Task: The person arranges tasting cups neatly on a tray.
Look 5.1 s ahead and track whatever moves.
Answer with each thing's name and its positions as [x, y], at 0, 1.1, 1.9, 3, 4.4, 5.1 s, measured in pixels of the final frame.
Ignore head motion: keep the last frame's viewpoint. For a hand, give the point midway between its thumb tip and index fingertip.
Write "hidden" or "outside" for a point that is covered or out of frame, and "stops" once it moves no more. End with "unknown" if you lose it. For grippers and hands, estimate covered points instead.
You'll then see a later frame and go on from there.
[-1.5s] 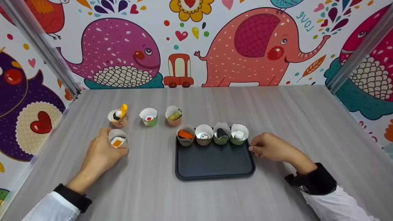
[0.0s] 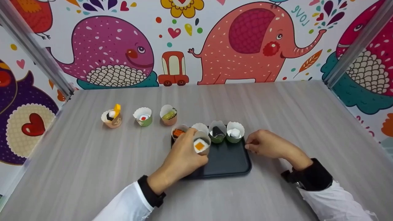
paper cup with orange-centered square sushi: [201, 144] [243, 154] stops
left hand: [202, 150] [242, 159] [236, 159] [161, 140] [114, 118] [116, 122]

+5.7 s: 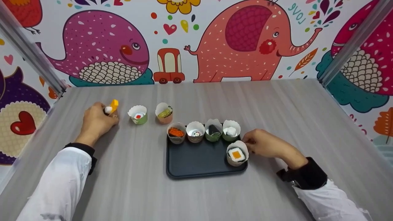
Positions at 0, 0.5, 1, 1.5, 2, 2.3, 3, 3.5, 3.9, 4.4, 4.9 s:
paper cup with yellow egg nigiri: [111, 112] [113, 112] [115, 116] [129, 123] [154, 133] [171, 139] [209, 154] [217, 155] stops
left hand: [111, 117] [114, 115] [117, 119] [134, 127] [160, 137] [177, 143] [211, 158] [218, 160] [220, 161] [219, 158] [213, 155]

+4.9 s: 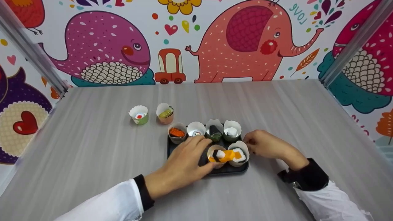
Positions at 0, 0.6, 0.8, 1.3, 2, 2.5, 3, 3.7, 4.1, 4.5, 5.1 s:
green paper cup with red-centered sushi: [139, 115] [139, 115] [139, 115] [139, 115] [139, 115] [140, 113] [140, 113] [146, 123] [148, 128] [156, 131] [172, 140]
left hand: [213, 155] [179, 133] [166, 124] [143, 110] [141, 110] [142, 115] [141, 116] [147, 126] [150, 131] [160, 134] [175, 140]

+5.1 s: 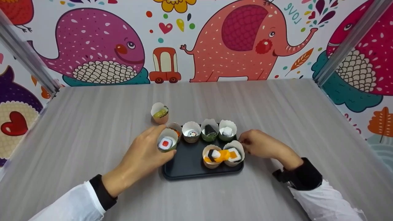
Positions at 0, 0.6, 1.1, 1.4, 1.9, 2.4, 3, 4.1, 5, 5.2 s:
green paper cup with red-centered sushi: [167, 141] [185, 147] [192, 151] [193, 152] [193, 156] stops
left hand: [170, 141] [187, 148] [194, 152] [195, 154] [193, 157] [194, 158] [197, 153] [166, 117] [160, 111] [162, 110]

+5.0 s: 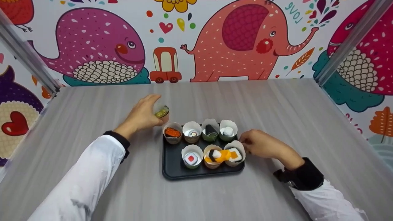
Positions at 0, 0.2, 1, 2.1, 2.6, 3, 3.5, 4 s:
peach paper cup with green-topped sushi: [161, 113] [161, 113] [161, 111] [149, 111] [145, 121] [154, 135] [164, 147] [170, 153]
left hand: [161, 111] [162, 110] [166, 113] [154, 113] [152, 122] [161, 136] [173, 149] [177, 154]

